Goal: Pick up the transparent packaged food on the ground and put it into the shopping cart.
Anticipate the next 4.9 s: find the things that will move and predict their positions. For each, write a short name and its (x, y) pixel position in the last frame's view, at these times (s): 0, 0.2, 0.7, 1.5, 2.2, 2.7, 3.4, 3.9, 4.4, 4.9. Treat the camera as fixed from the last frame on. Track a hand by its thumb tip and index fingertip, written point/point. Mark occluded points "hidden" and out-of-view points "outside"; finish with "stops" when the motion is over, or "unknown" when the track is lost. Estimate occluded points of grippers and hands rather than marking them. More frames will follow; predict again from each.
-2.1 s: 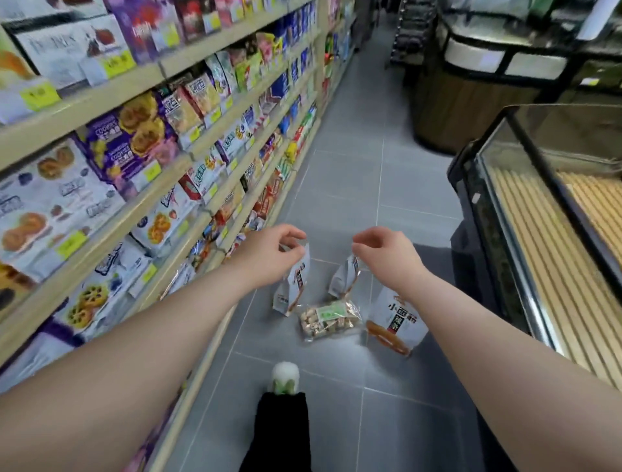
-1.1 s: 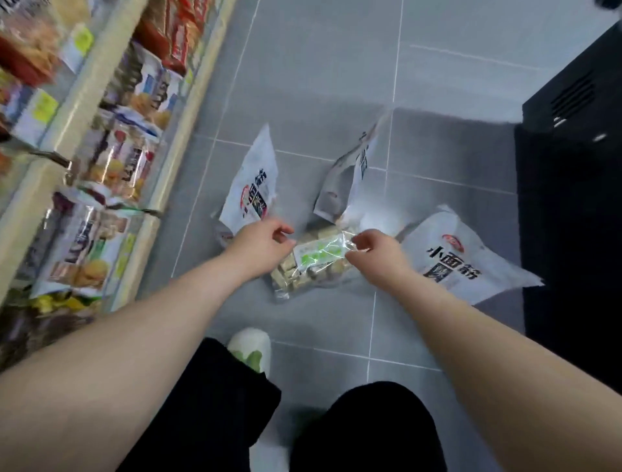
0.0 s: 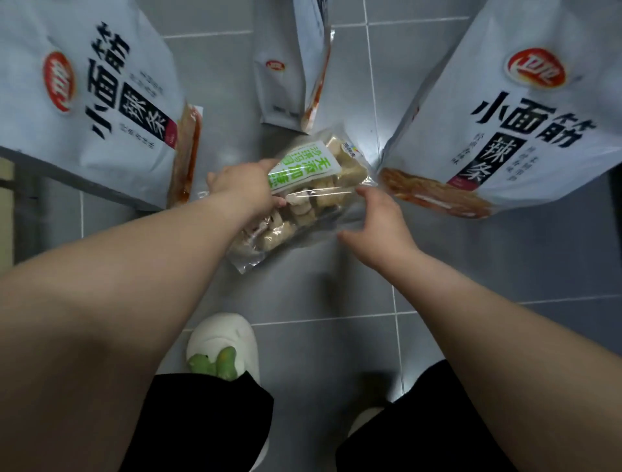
clear snack bag with green label: (299, 197) (303, 212) (242, 149) hidden hidden hidden hidden hidden hidden hidden
left hand: (286, 200)/(277, 162) (289, 210)/(281, 172) (248, 62)/(210, 57) unknown
right hand: (341, 227)/(356, 184) (331, 254)/(337, 150) (368, 72)/(336, 18) unknown

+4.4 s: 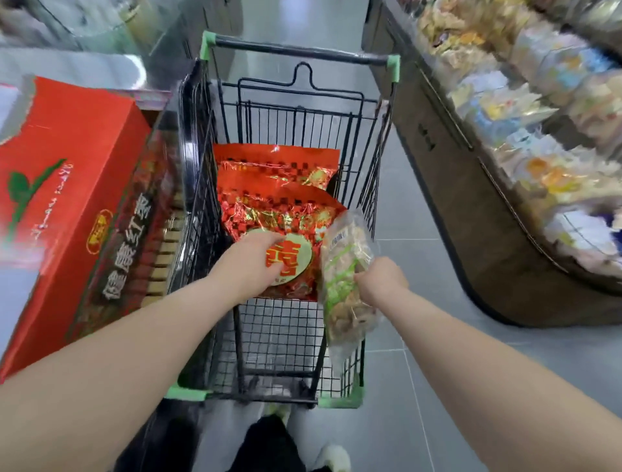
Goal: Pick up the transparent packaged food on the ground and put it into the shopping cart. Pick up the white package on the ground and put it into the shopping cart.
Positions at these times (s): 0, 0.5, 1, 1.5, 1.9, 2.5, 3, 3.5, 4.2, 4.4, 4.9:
clear snack bag with green label: (346, 282) (342, 261) (338, 240) (336, 243) (333, 266) stops
left hand: (283, 260)/(285, 231) (319, 202)/(325, 178) (275, 211)/(285, 199) (286, 208)/(289, 187) (246, 256)/(243, 234) outside unknown
right hand: (361, 274)/(367, 280) (357, 252)/(360, 253) (348, 240)/(359, 213) (337, 232)/(346, 221) (308, 258)/(317, 225) outside unknown

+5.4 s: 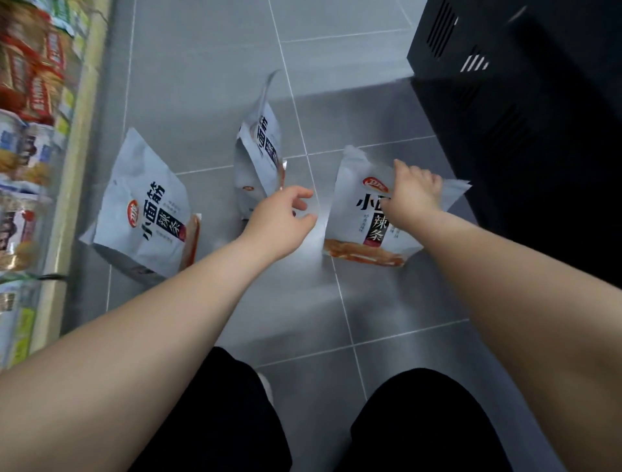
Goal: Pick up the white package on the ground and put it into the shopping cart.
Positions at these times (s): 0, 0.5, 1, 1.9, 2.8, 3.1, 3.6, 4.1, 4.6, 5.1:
white spicy strip snack pouch: (377, 209) (368, 223) (345, 212) hidden hidden hidden hidden hidden hidden hidden
left hand: (313, 214)/(311, 195) (356, 216)/(309, 170) (316, 162)/(314, 173) unknown
right hand: (389, 197)/(401, 161) (395, 166)/(389, 173) (402, 188)/(487, 147) unknown

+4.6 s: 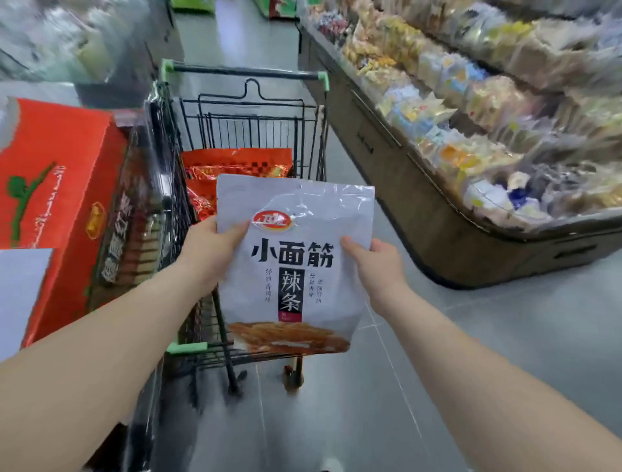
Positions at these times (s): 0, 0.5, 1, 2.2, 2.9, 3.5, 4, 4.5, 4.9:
white spicy strip snack pouch: (294, 263) (242, 231) (228, 247) (255, 272) hidden hidden hidden hidden hidden
left hand: (250, 218)/(250, 220) (205, 218)/(204, 219) (181, 234)/(188, 238) (65, 421)/(61, 396) unknown
right hand: (342, 238)/(341, 243) (283, 226)/(283, 221) (268, 239)/(266, 237) (156, 320)/(164, 326) unknown

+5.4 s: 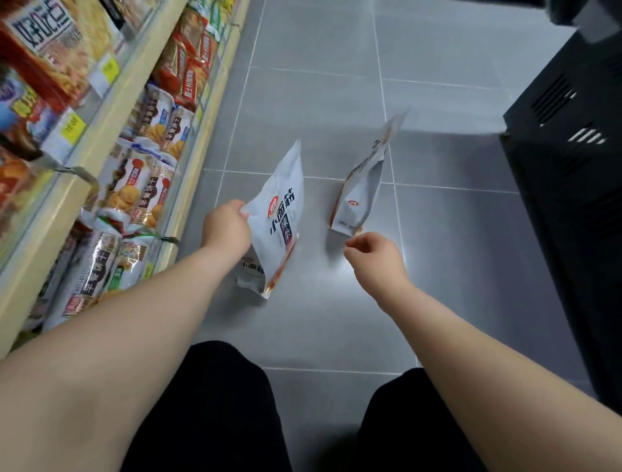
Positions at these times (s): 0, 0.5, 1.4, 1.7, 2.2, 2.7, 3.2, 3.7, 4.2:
white spicy strip snack pouch: (275, 222) (289, 268) (324, 237) (319, 248) (348, 239) hidden hidden hidden hidden
left hand: (238, 209)/(246, 212) (253, 215)/(257, 216) (303, 207)/(298, 205) (291, 213)/(284, 215) (307, 181)/(302, 192) unknown
right hand: (350, 249)/(345, 242) (301, 225)/(306, 219) (381, 236)/(454, 192) (369, 256)/(369, 231) (413, 206)/(416, 215) unknown

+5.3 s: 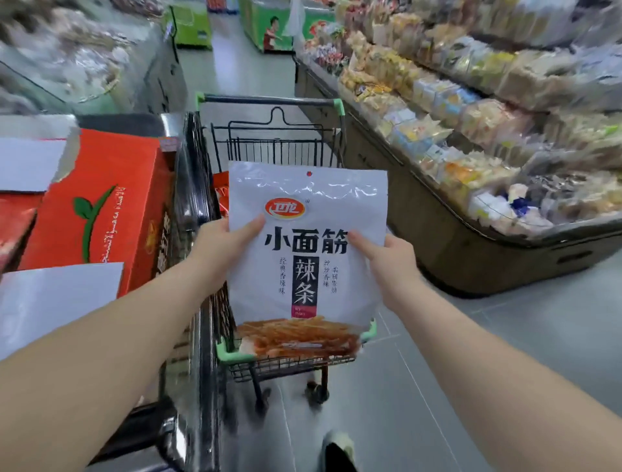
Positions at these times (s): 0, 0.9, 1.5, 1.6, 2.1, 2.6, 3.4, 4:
white spicy strip snack pouch: (306, 258) (272, 299) (278, 294) (278, 294) (278, 294) hidden hidden hidden
left hand: (264, 220)/(263, 226) (232, 286)/(227, 284) (216, 252)/(216, 249) (192, 271)/(192, 266) outside unknown
right hand: (348, 233)/(350, 235) (300, 287)/(302, 288) (251, 248)/(251, 249) (224, 256)/(224, 260) outside unknown

